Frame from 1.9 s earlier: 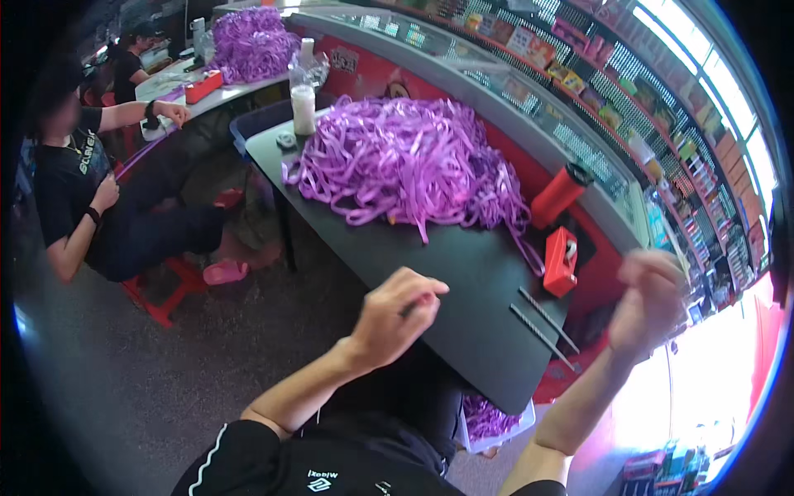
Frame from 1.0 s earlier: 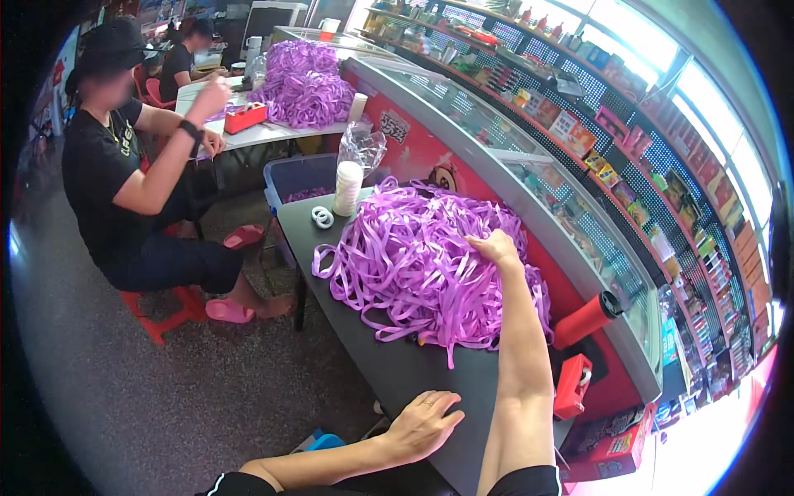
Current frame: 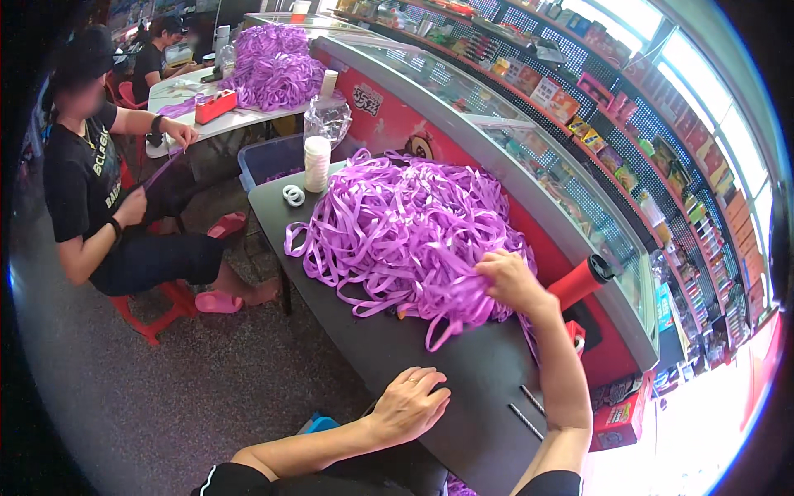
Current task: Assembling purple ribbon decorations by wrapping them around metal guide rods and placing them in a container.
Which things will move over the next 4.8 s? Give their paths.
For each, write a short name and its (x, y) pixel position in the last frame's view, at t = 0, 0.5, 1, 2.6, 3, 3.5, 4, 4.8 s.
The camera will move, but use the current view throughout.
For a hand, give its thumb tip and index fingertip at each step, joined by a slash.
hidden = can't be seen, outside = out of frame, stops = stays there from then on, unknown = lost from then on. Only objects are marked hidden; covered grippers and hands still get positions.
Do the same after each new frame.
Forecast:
bundle of purple ribbons: (457, 288) (470, 272) (470, 272) (480, 348) (466, 395) (448, 347) (448, 361) (453, 363)
right hand: (492, 286)/(477, 271) (480, 234)/(469, 203) (516, 278)/(506, 274) (536, 304)/(530, 276) (531, 356)/(505, 344) (518, 398)/(538, 333) (523, 355)/(526, 346) (489, 357)/(502, 333)

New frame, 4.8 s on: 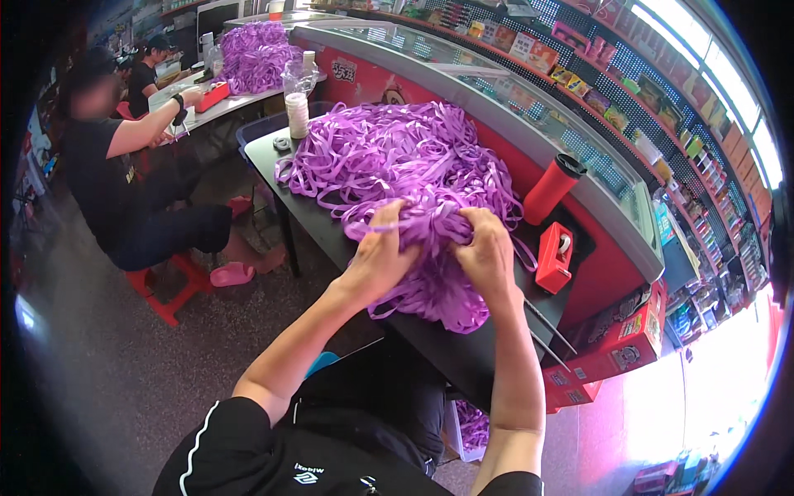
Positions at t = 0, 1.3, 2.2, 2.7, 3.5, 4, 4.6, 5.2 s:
bundle of purple ribbons: (429, 258) (418, 259) (413, 263) (421, 259) (425, 260) (423, 260) (426, 246) (454, 229)
left hand: (416, 238)/(408, 209) (410, 266)/(403, 250) (411, 276)/(406, 246) (422, 249)/(426, 239) (434, 268)/(433, 250) (435, 266)/(431, 243) (439, 215)/(451, 202) (436, 242)/(447, 222)
right hand: (457, 239)/(464, 212) (458, 238)/(459, 230) (442, 270)/(451, 250) (453, 237)/(459, 231) (471, 236)/(467, 225) (454, 283)/(458, 247) (463, 239)/(471, 213) (467, 265)/(471, 240)

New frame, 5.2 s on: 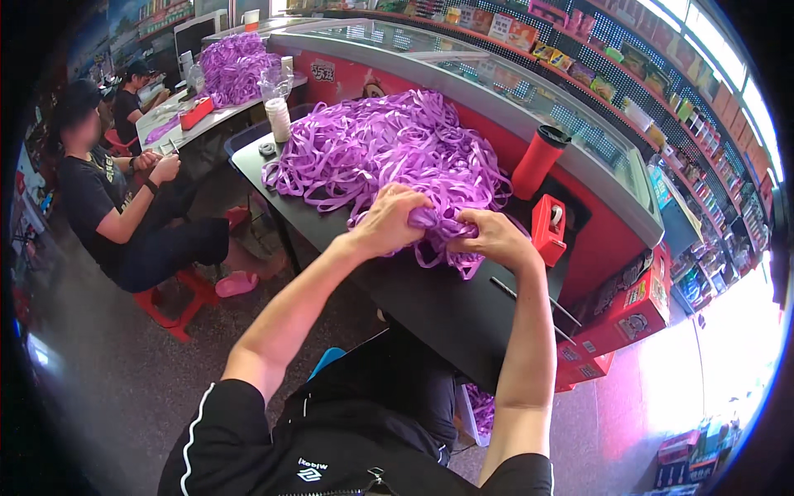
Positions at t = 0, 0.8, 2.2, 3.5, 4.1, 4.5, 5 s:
bundle of purple ribbons: (439, 211) (437, 227) (428, 224) stops
left hand: (423, 226)/(431, 205) (425, 255)/(435, 232) (420, 235)/(420, 214) stops
right hand: (455, 245)/(458, 220) (453, 228)/(455, 225) (444, 225)/(445, 214) (442, 222)/(443, 214) (451, 230)/(458, 224) (448, 231)/(451, 225) (450, 214)/(452, 213)

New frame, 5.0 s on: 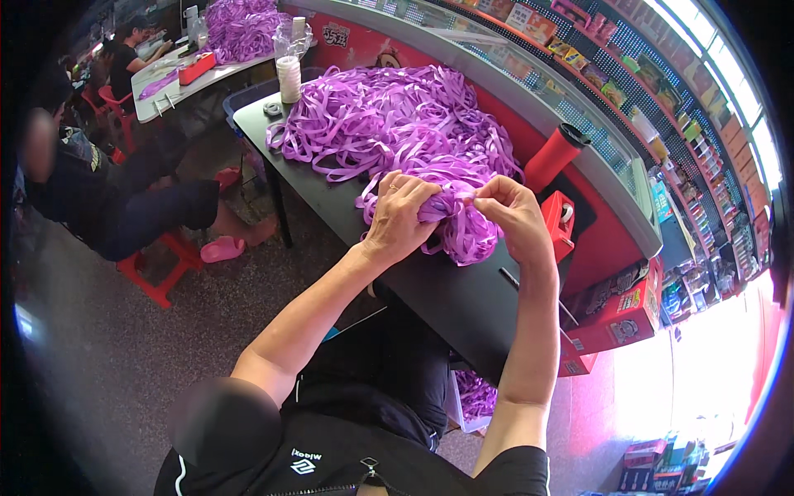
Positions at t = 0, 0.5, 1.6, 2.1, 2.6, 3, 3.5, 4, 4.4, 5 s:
bundle of purple ribbons: (443, 208) (445, 209) (460, 194) (447, 171) (439, 194) (431, 191) (426, 187) stops
single purple ribbon loop: (469, 201) (517, 185) (574, 173) (580, 154) (560, 158) (587, 204) (560, 232) (574, 295) (523, 345) (537, 370)
left hand: (434, 212)/(438, 190) (435, 214)/(438, 189) (472, 157)/(476, 158) (482, 117)/(484, 126) (470, 126)/(475, 131) (465, 133)/(466, 141) (489, 130)/(498, 112) (515, 289)/(516, 301) (496, 312)/(515, 320) (531, 367)/(541, 368)
right hand: (475, 200)/(477, 199) (556, 195)/(552, 177) (617, 217)/(627, 190) (613, 194)/(627, 183) (597, 195)/(609, 178) (651, 247)/(661, 250) (628, 230)/(632, 204) (642, 309)/(648, 290) (548, 397)/(552, 386) (526, 387)/(542, 367)

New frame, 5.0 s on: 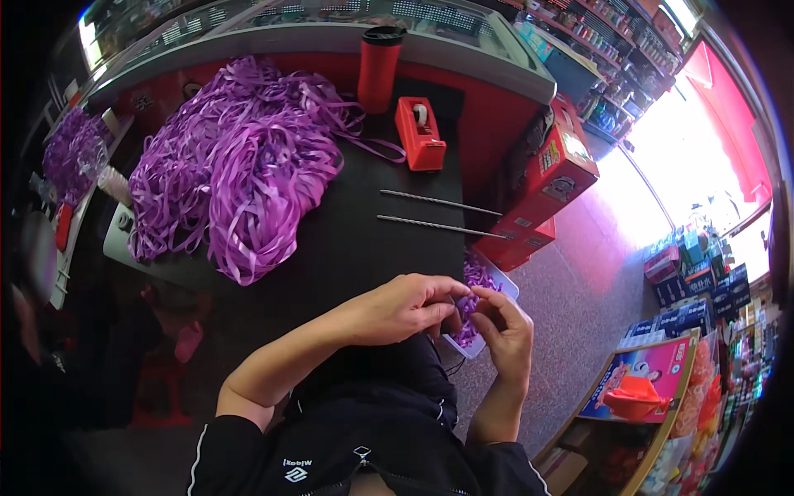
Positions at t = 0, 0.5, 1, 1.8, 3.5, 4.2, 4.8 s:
single purple ribbon loop: (469, 301) (526, 286) (508, 237) (512, 231) (492, 223) (494, 216) (497, 217)
left hand: (453, 310)/(470, 298) (521, 283)/(529, 271) (493, 243)/(497, 234) (474, 204)/(475, 202) (475, 208)/(481, 199) (487, 210)/(490, 201) (483, 208)/(483, 204)
right hand: (471, 319)/(476, 291) (539, 285)/(542, 272) (517, 230)/(516, 222) (513, 214)/(514, 209) (494, 231)/(489, 228) (504, 222)/(496, 222) (508, 228)/(504, 228)

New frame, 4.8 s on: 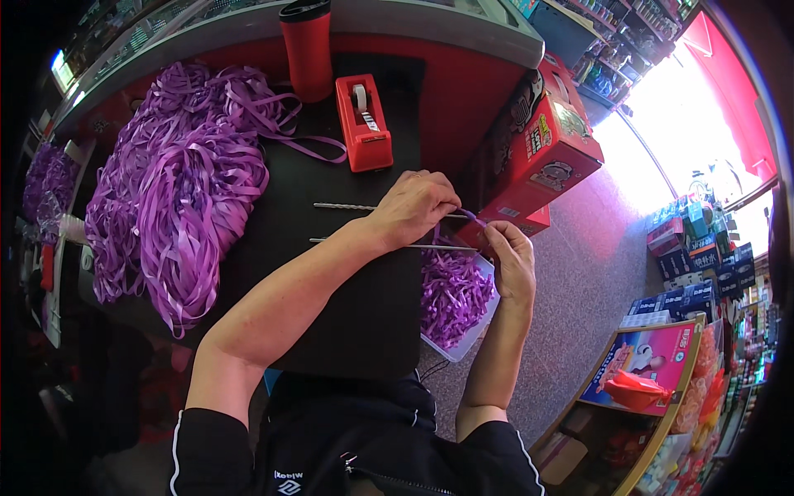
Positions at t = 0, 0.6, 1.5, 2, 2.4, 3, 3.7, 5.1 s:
single purple ribbon loop: (471, 218) (469, 218) (469, 211) (471, 211) (471, 210) (468, 201) (469, 219) (446, 232)
right hand: (487, 231)/(482, 230) (480, 228)/(479, 226) (481, 221)/(481, 217) (485, 218)/(483, 221) (480, 213)/(481, 215) (478, 208)/(481, 204) (484, 225)/(483, 221) (441, 229)/(443, 221)

